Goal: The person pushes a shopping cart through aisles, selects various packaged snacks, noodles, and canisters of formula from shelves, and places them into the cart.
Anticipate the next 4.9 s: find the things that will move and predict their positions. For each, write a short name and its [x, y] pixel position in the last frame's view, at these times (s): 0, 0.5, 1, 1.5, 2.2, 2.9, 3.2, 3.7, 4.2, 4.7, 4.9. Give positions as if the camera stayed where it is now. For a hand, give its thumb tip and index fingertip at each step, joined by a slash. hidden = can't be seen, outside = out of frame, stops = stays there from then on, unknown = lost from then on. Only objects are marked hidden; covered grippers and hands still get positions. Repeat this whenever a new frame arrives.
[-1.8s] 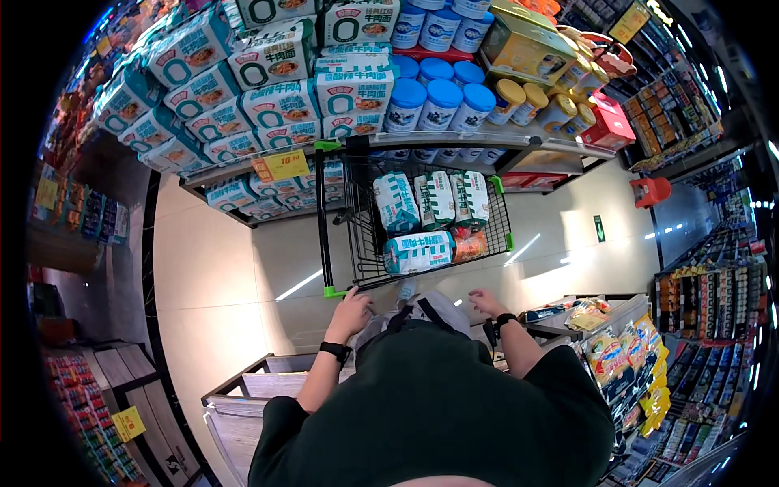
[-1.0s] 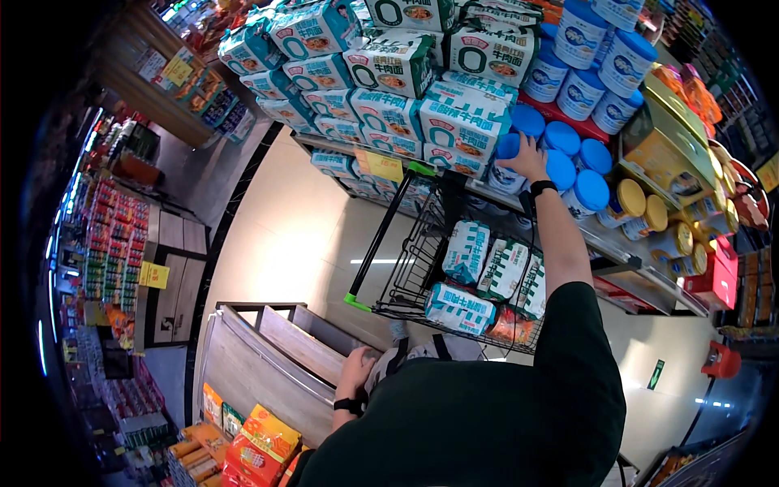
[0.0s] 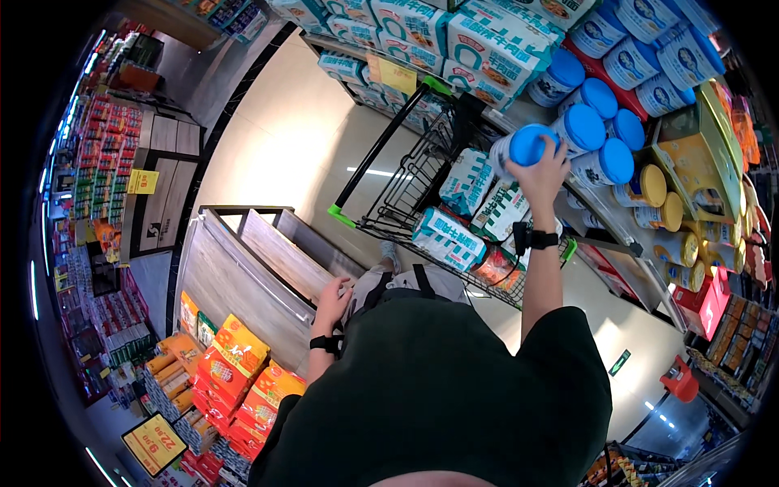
white formula canister with blue lid: [521, 151] [466, 151] stops
white formula canister with blue lid: [578, 130] [578, 130] [578, 130] [569, 132] [562, 133] [462, 236] [444, 247] [446, 189] [435, 186] [430, 194] [433, 192]
left hand: [351, 290]/[347, 279] [340, 301]/[335, 291] [342, 299]/[338, 289] [342, 294]/[338, 285] [356, 287]/[352, 276] [398, 261]/[399, 233] [429, 269]/[450, 227] [400, 234]/[405, 207] [371, 234]/[374, 220] [378, 234]/[383, 221] [381, 237]/[385, 225]
right hand: [513, 162]/[543, 136] [458, 161]/[470, 131] [484, 138]/[490, 126] [560, 125]/[595, 113] [550, 148]/[574, 121] [456, 258]/[475, 229] [437, 270]/[450, 240] [440, 207]/[443, 172] [426, 203]/[432, 171] [432, 210]/[445, 186] [461, 246]/[474, 234]

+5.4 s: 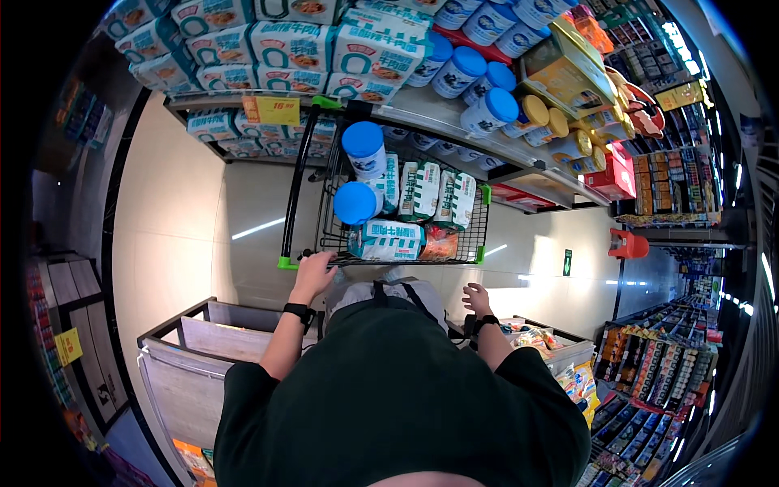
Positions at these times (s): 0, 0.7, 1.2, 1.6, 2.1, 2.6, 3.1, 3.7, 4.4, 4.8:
gold-lidded formula canister with dark blue label: [548, 127] [548, 127] [548, 127] [548, 127] [548, 127] [548, 127] [548, 127] [542, 130] [538, 136] [550, 146]
left hand: [336, 268]/[334, 256] [398, 282]/[394, 269] [427, 290]/[421, 275] [442, 264]/[436, 251] [425, 257]/[416, 246] [456, 292]/[444, 287] [467, 305]/[455, 302] [462, 300]/[451, 297] [465, 298]/[455, 294] [474, 280]/[464, 275]
right hand: [463, 288]/[466, 284] [499, 264]/[501, 256] [500, 268]/[501, 260] [504, 265]/[505, 257] [526, 175]/[535, 160] [511, 109]/[529, 100] [537, 119]/[532, 101] [547, 134]/[542, 105] [540, 139]/[542, 109] [550, 154]/[559, 126]

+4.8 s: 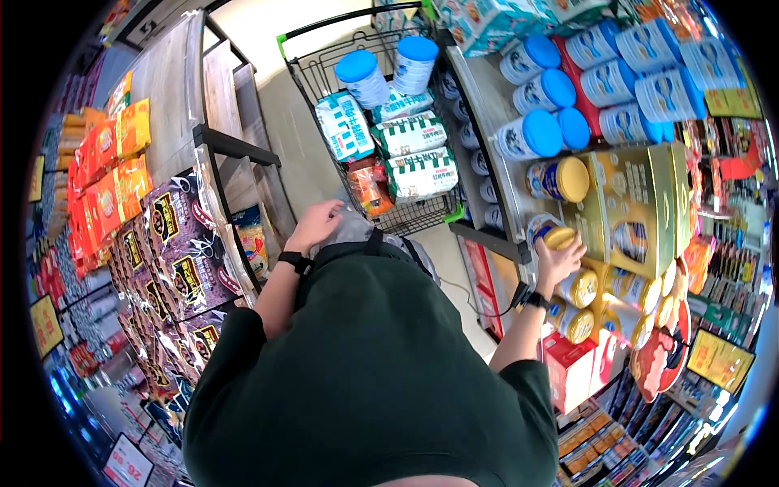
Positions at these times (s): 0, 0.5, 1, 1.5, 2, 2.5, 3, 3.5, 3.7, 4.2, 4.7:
gold-lidded formula canister with dark blue label: [551, 235] [450, 197] [406, 103] [412, 96] stops
gold and silver formula canister with printed lid: [577, 287] [577, 287] [577, 287] [577, 287] [577, 287] [577, 287] [577, 287] [578, 284] [576, 282] [574, 281] [558, 302]
left hand: [340, 217]/[341, 206] [344, 189]/[347, 177] [295, 192]/[295, 180] [300, 186]/[302, 178] [323, 187]/[326, 179] [364, 250]/[372, 240] [460, 289]/[481, 275] [562, 302]/[589, 283] [564, 298]/[591, 280] [563, 300]/[592, 278] [554, 318]/[576, 277]
right hand: [542, 242]/[581, 232] [448, 206]/[484, 178] [405, 112]/[424, 82] [409, 191]/[423, 178] [414, 294]/[421, 293] [402, 350]/[404, 347] [411, 354]/[411, 352] [456, 359]/[456, 357] [469, 352]/[469, 350] [469, 352]/[470, 350] [500, 354]/[500, 345]

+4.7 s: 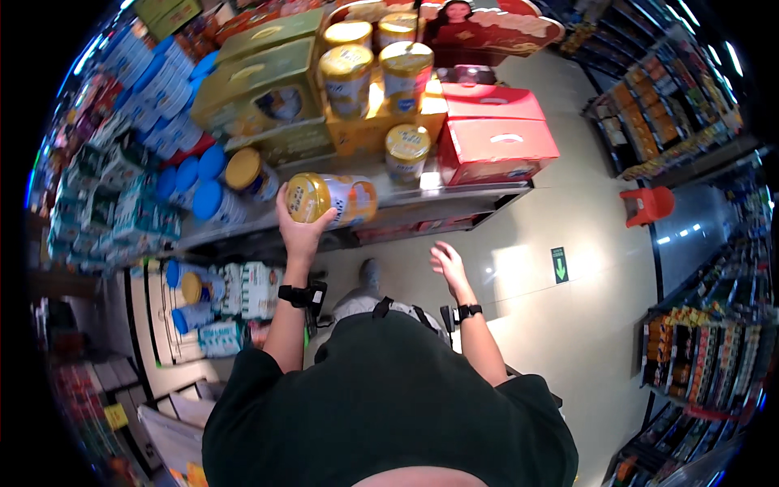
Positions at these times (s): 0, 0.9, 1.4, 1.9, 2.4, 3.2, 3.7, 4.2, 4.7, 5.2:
gold and silver formula canister with printed lid: [330, 200] [293, 337] [219, 340] [200, 317] [203, 316] [204, 316] [205, 316] [200, 314] [199, 331] [207, 328]
left hand: [335, 212]/[293, 185] [288, 362]/[246, 335] [212, 345]/[197, 338] [204, 319]/[184, 310] [211, 312]/[192, 301] [217, 328]/[200, 315] [218, 343]/[200, 326] [222, 316]/[194, 300] [201, 328]/[204, 328] [210, 325]/[215, 327]
right hand: [433, 250]/[433, 243] [308, 304]/[300, 321] [357, 344]/[364, 337] [374, 375]/[381, 369] [370, 382]/[376, 375] [368, 389]/[375, 381] [367, 387]/[373, 381] [365, 377]/[371, 369] [371, 392]/[377, 385] [360, 385]/[367, 378]

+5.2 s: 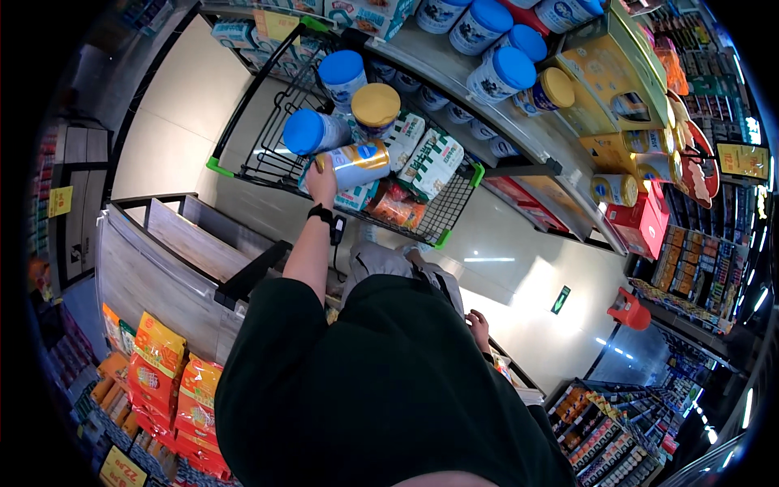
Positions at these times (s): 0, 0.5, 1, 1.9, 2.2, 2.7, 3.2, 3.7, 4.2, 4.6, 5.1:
black wire shopping cart with green corners: [349, 142] [349, 142] [349, 142] [376, 152] [390, 164] [413, 173] [438, 189] [454, 201] [483, 214] [499, 223] [527, 245]
gold and silver formula canister with printed lid: [353, 163] [350, 168] [530, 279] stops
left hand: [327, 157]/[319, 160] [338, 187]/[324, 171] [259, 142]/[249, 131] [262, 164]/[244, 155] [277, 175]/[264, 174] [302, 186]/[293, 190] [340, 204]/[328, 204] [365, 216]/[355, 210] [404, 233]/[391, 212] [421, 242]/[414, 208] [465, 270]/[461, 246]
right hand: [468, 313]/[469, 308] [461, 309]/[468, 302] [458, 310]/[460, 306] [459, 312]/[462, 310] [461, 314]/[462, 311] [463, 321]/[463, 318] [470, 311]/[470, 308] [464, 309]/[462, 305] [471, 300]/[469, 296] [470, 296]/[468, 291] [476, 328]/[476, 325]

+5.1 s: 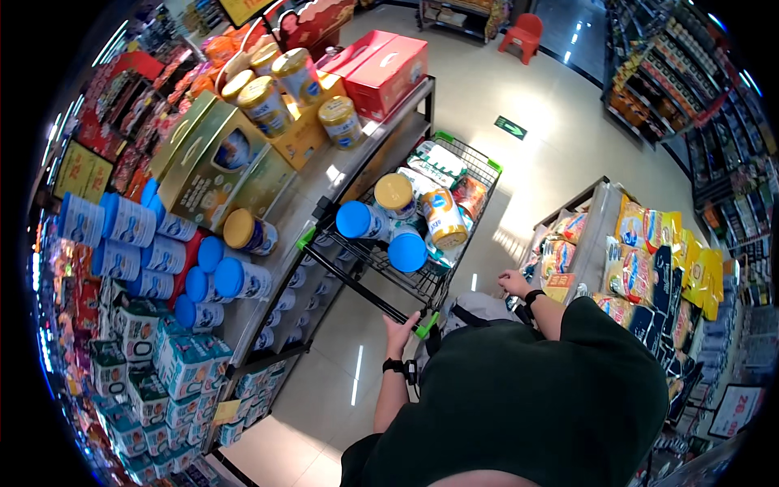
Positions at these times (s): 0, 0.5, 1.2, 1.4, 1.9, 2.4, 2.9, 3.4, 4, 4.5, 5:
black wire shopping cart with green corners: [411, 225] [421, 212] [441, 187] [441, 187] [442, 204] stops
red gift box with handle: [387, 77] [387, 77] [387, 77] [387, 77] [387, 77] [387, 77] [387, 77] [387, 79] [382, 52] [397, 55] [420, 45]
left hand: [419, 315]/[399, 311] [418, 309]/[405, 309] [441, 256]/[423, 257] [459, 236]/[447, 233] [481, 232]/[468, 234] [518, 227]/[522, 230] [517, 217]/[513, 220] [531, 187]/[527, 194] [536, 162]/[533, 169] [533, 156]/[530, 164] [531, 146]/[529, 161]
right hand: [499, 282]/[499, 279] [499, 242]/[499, 239] [558, 211]/[553, 214] [566, 201]/[565, 204] [564, 141]/[563, 141] [483, 55]/[477, 55] [415, 58]/[401, 52] [382, 74]/[378, 75] [368, 38]/[363, 43] [393, 51]/[389, 53] [421, 42]/[417, 39]

